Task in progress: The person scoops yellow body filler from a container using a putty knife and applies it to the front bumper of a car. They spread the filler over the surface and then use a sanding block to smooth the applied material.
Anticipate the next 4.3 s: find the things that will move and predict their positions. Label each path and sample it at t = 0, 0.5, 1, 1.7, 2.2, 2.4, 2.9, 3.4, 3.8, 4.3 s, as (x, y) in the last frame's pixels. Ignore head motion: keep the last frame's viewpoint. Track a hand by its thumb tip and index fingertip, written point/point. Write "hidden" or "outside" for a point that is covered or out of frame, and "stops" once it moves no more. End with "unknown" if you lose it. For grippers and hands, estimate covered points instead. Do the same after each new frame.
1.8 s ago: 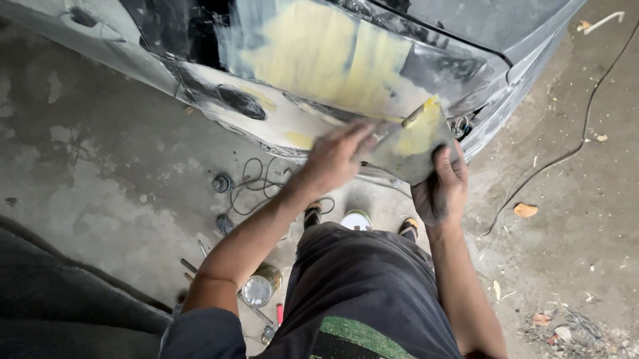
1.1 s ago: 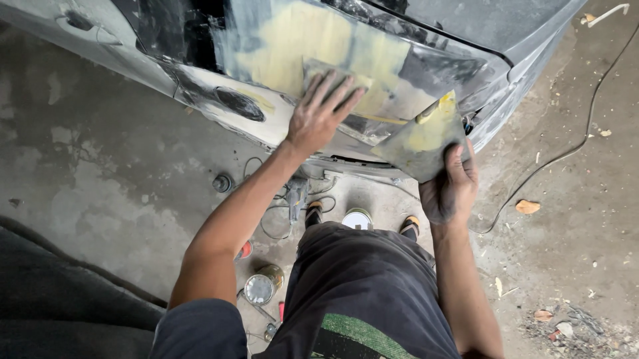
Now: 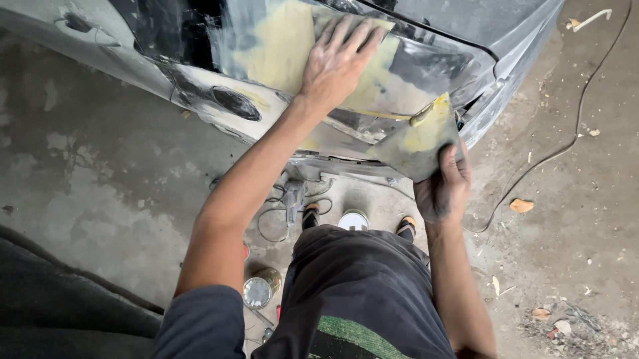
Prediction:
wide triangular metal putty knife: (421, 142) (420, 145) (400, 142) (442, 134) (443, 131) (450, 127) (458, 127) (461, 127) (470, 130) (472, 137)
small rectangular filler spreader: (351, 34) (353, 124) (364, 120) (369, 61) (368, 67) (365, 88) (350, 124) (379, 79) (370, 84) (354, 127)
left hand: (354, 59)/(376, 28) (342, 139)/(357, 120) (365, 139)/(382, 117) (361, 87)/(402, 68) (364, 89)/(399, 69) (366, 109)/(394, 93) (358, 143)/(377, 132) (375, 103)/(409, 86) (371, 107)/(400, 91) (353, 135)/(381, 127)
right hand: (454, 146)/(445, 125) (451, 146)/(443, 127) (425, 146)/(418, 130) (473, 142)/(466, 126) (474, 140)/(468, 124) (481, 138)/(475, 120) (491, 136)/(484, 115) (494, 136)/(484, 115) (503, 141)/(496, 122) (507, 146)/(497, 130)

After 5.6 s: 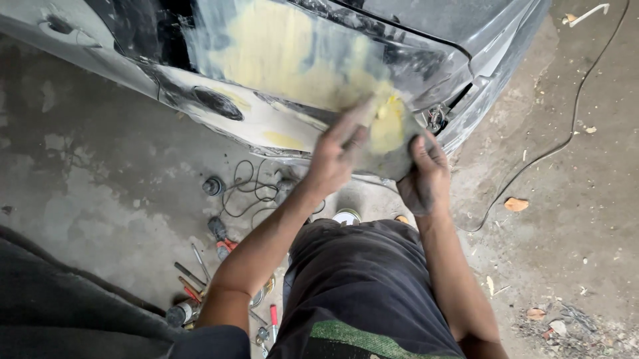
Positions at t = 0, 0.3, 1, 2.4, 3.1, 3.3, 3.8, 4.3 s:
wide triangular metal putty knife: (391, 143) (442, 127) (449, 141) (460, 147) (460, 143) (459, 145) (466, 145) (454, 147)
small rectangular filler spreader: (365, 114) (366, 52) (387, 117) (336, 80) (351, 120) (365, 86) (361, 95) (361, 110)
left hand: (365, 131)/(370, 101) (355, 78)/(400, 48) (385, 138)/(400, 109) (332, 102)/(368, 82) (348, 136)/(378, 122) (362, 109)/(396, 89) (365, 112)/(391, 98) (365, 130)/(392, 112)
right hand: (425, 136)/(413, 124) (477, 129)/(463, 108) (479, 141)/(465, 126) (491, 151)/(479, 136) (493, 148)/(483, 133) (493, 150)/(485, 132) (501, 151)/(492, 132) (491, 151)/(482, 135)

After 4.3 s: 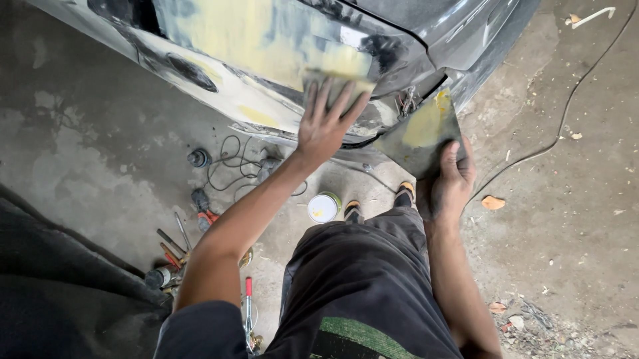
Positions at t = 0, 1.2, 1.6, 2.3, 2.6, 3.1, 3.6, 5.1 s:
wide triangular metal putty knife: (421, 137) (414, 140) (401, 139) (410, 144) (385, 145) (403, 141) (418, 143) (418, 131)
small rectangular filler spreader: (337, 90) (330, 126) (348, 129) (326, 108) (348, 116) (337, 30) (355, 120) (373, 178)
left hand: (340, 111)/(367, 94) (335, 142)/(348, 119) (352, 136)/(366, 104) (329, 122)/(354, 111) (340, 132)/(345, 105) (339, 60)/(372, 30) (348, 137)/(369, 114) (384, 175)/(375, 158)
right hand: (455, 143)/(450, 127) (447, 142)/(438, 124) (434, 138)/(420, 119) (444, 143)/(429, 123) (417, 142)/(407, 128) (435, 142)/(422, 118) (450, 144)/(438, 122) (446, 119)/(427, 109)

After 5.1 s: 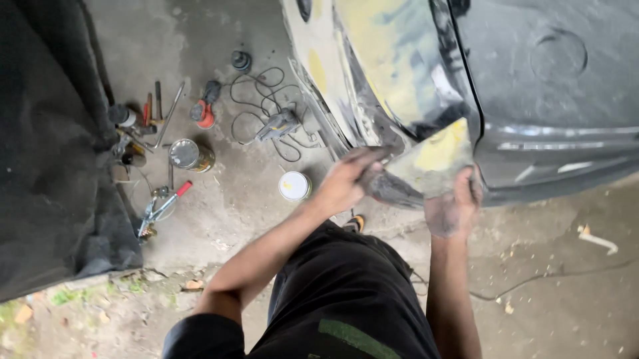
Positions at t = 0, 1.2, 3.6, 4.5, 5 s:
wide triangular metal putty knife: (437, 160) (277, 128) hidden hidden (315, 94)
small rectangular filler spreader: (371, 160) (221, 106) (314, 117) (310, 110) (334, 124)
left hand: (382, 165)/(388, 147) (233, 124)/(226, 102) (313, 117)/(319, 113) (306, 112)/(314, 108) (330, 127)/(336, 126)
right hand: (466, 169)/(459, 151) (291, 132)/(296, 117) unknown

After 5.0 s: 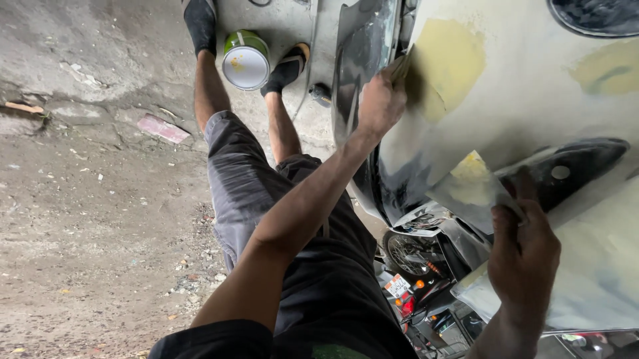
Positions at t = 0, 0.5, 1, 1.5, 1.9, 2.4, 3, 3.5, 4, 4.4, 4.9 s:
wide triangular metal putty knife: (473, 191) (510, 189) (510, 192) (516, 203) (534, 205) (512, 204) (512, 200) (512, 207) (498, 201) (509, 198) (512, 199)
small rectangular filler spreader: (402, 68) (446, 121) (407, 37) (438, 60) (402, 79) (407, 12) (447, 71) outside outside (468, 73) outside
left hand: (400, 83)/(403, 64) (434, 122)/(446, 97) (408, 47)/(411, 25) (424, 80)/(434, 44) (409, 89)/(423, 64) (409, 25)/(410, 11) (441, 93)/(455, 51) (408, 18)/outside (430, 24)/outside (450, 87)/(476, 46) (427, 3)/outside
right hand: (495, 210)/(504, 205) (538, 217)/(534, 231) (535, 220)/(530, 222) (547, 237)/(533, 239) (568, 244)/(557, 242) (547, 235)/(532, 240) (544, 236)/(536, 231) (548, 238)/(533, 241) (515, 226)/(519, 235) (541, 226)/(529, 230) (545, 225)/(533, 227)

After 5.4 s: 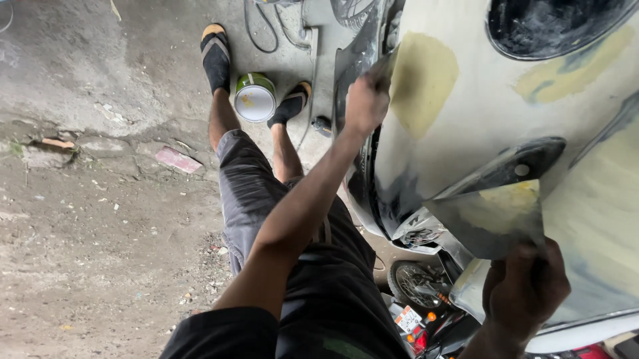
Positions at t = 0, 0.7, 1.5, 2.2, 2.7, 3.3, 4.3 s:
wide triangular metal putty knife: (493, 217) (489, 213) (491, 213) (496, 227) (502, 234) (540, 275) hidden
small rectangular filler spreader: (384, 69) (444, 106) (433, 96) (402, 86) (384, 111) (407, 164) hidden
left hand: (387, 85)/(395, 65) (433, 122)/(449, 90) (429, 109)/(441, 74) (403, 101)/(411, 74) (391, 110)/(394, 97) (415, 179)/(427, 147) unknown
right hand: (526, 247)/(517, 249) (524, 238)/(510, 238) (520, 237)/(511, 237) (526, 254)/(519, 252) (536, 262)/(522, 259) (604, 300)/(580, 257) unknown

